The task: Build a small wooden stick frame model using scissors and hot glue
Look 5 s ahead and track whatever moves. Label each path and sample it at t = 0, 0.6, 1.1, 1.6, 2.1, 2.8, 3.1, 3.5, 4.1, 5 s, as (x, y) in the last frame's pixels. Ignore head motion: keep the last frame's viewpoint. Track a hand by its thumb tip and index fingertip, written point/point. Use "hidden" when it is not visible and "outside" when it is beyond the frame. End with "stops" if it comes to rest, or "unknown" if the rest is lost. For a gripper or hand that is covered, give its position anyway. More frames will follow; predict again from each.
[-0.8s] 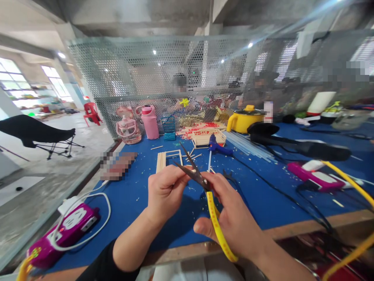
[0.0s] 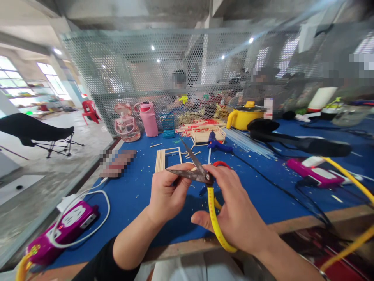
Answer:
left hand: (192, 175)/(199, 170) (190, 175)/(198, 173) (191, 176)/(198, 175) (193, 177)/(200, 176) (192, 174)/(198, 174) (191, 174)/(198, 171) (191, 175)/(199, 173) (196, 177)/(201, 178) stops
right hand: (190, 216)/(204, 167) (190, 219)/(202, 170) (191, 220)/(201, 167) (190, 237)/(201, 170) (189, 230)/(200, 173) (191, 226)/(201, 171) (195, 221)/(201, 173) (191, 220)/(204, 167) (194, 223)/(202, 171) (195, 239)/(203, 171)

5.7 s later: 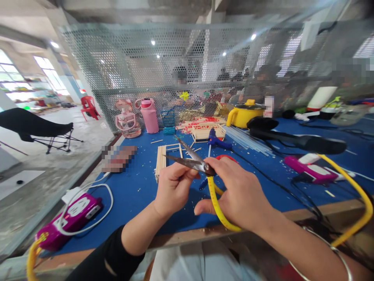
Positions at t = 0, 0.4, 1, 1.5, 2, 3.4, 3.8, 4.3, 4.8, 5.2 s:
scissors with red and yellow handles: (210, 174) (212, 179) (214, 181) (215, 180) (217, 180) (257, 179) stops
thin wooden stick: hidden hidden hidden hidden (197, 175) (190, 145) (185, 147) (183, 146) (181, 148) (181, 151)
wooden stick frame model: (168, 156) (168, 156) (168, 156) (168, 156) (168, 156) (173, 160) (179, 147) (180, 149) (181, 147) (184, 148)
left hand: (196, 170)/(202, 172) (194, 169)/(201, 174) (194, 171)/(202, 172) (196, 170)/(204, 175) (198, 172)/(202, 181) (170, 155)/(162, 160) (175, 154)/(169, 151) (176, 157)/(172, 153) (176, 156)/(173, 154) (178, 137)/(174, 129)
right hand: (193, 209)/(204, 162) (195, 227)/(204, 165) (199, 220)/(205, 168) (200, 213)/(204, 165) (199, 209)/(206, 172) (188, 143)/(190, 146) (183, 155)/(184, 156) (182, 158)/(181, 158) (182, 158)/(178, 158) (182, 157)/(179, 161)

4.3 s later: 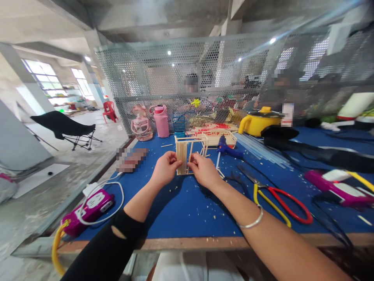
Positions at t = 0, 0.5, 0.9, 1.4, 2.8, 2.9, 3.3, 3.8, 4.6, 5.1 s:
scissors with red and yellow handles: (264, 190) (264, 190) (264, 190) (264, 190) (264, 190) (264, 190) (264, 190) (264, 192) (232, 186) (231, 187)
thin wooden stick: (191, 152) (189, 154) (188, 156) (187, 157) (195, 153) (196, 148) (188, 149) (211, 178) (206, 169) hidden
wooden stick frame model: (188, 155) (189, 153) (190, 154) (191, 157) (179, 162) (175, 161) stops
left hand: (183, 162)/(179, 158) (183, 161)/(181, 159) (186, 143)/(183, 136) (190, 144)/(187, 145) (168, 153)/(162, 151) (171, 147)/(170, 145) (192, 151)/(196, 153) (214, 177)/(210, 184) (210, 167)/(213, 177) (213, 174)/(217, 180)
right hand: (189, 163)/(188, 163) (189, 163)/(185, 164) (189, 163)/(186, 166) (188, 164)/(186, 166) (194, 151)/(194, 158) (190, 156)/(191, 161) (216, 172)/(218, 159) (269, 196)/(262, 182) (228, 201)/(228, 178) (222, 205)/(224, 175)

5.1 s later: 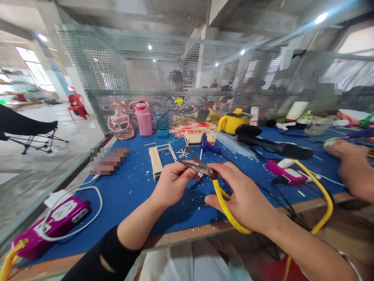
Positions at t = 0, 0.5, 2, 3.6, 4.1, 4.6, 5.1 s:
scissors with red and yellow handles: (214, 177) (215, 179) (215, 179) (235, 173) stops
thin wooden stick: hidden hidden hidden (190, 178) (187, 140) (181, 149) (175, 152)
wooden stick frame model: (162, 159) (162, 159) (162, 159) (162, 159) (162, 159) (171, 151) (177, 151)
left hand: (198, 168)/(201, 173) (198, 171)/(204, 170) (199, 173)/(203, 180) (183, 153)/(181, 159) (151, 139)/(148, 149) (168, 156)/(161, 155) (170, 161)/(166, 159)
right hand: (207, 195)/(207, 168) (200, 194)/(213, 177) (200, 196)/(214, 178) (212, 166)/(218, 167) (184, 141)/(185, 146) (177, 155)/(177, 156) (175, 162)/(175, 164)

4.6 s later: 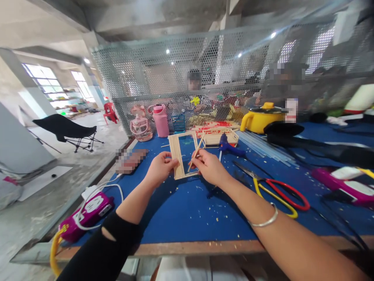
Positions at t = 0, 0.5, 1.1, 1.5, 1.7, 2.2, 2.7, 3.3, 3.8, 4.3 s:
thin wooden stick: (196, 151) (190, 155) (191, 155) (188, 158) (188, 160) (188, 163) (187, 164) (189, 157) (189, 164) (194, 156)
wooden stick frame model: (184, 155) (191, 155) (191, 158) (191, 157) (192, 157) (192, 158) (191, 158) (190, 158) (188, 164) (179, 163)
left hand: (182, 159)/(176, 157) (185, 164)/(181, 162) (183, 168)/(176, 167) (182, 167)/(174, 159) (187, 150)/(184, 138) (188, 148)/(188, 147) (189, 148)/(188, 149) (184, 159)/(183, 162) (186, 161)/(183, 169) (176, 159)/(172, 164)
right hand: (192, 158)/(192, 159) (190, 166)/(190, 168) (190, 166)/(189, 168) (190, 167)/(187, 168) (189, 167)/(187, 170) (189, 170)/(188, 174) (188, 172)/(187, 173) (188, 163)/(185, 163) (193, 163)/(190, 166) (193, 158)/(193, 153)

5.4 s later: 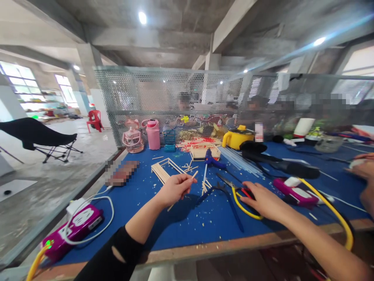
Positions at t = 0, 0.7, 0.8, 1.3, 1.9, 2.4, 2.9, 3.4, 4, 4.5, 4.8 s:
scissors with red and yellow handles: (238, 191) (225, 185) (222, 186) (207, 189) stops
thin wooden stick: (183, 190) (187, 183) (189, 180) (191, 180) hidden hidden hidden hidden hidden hidden hidden
left hand: (195, 178)/(196, 183) (195, 176)/(197, 180) (195, 177)/(198, 179) (193, 179)/(196, 184) (196, 184)/(201, 183) (196, 185)/(201, 183) (192, 186)/(199, 182) (192, 184)/(198, 183) stops
right hand: (242, 196)/(240, 186) (220, 197)/(217, 184) (211, 201)/(211, 185) (197, 210)/(204, 182) (194, 218)/(204, 181) (194, 230)/(202, 180) (194, 229)/(203, 179) (193, 221)/(200, 187) (195, 235)/(202, 181) (192, 233)/(201, 180) (192, 226)/(203, 179)

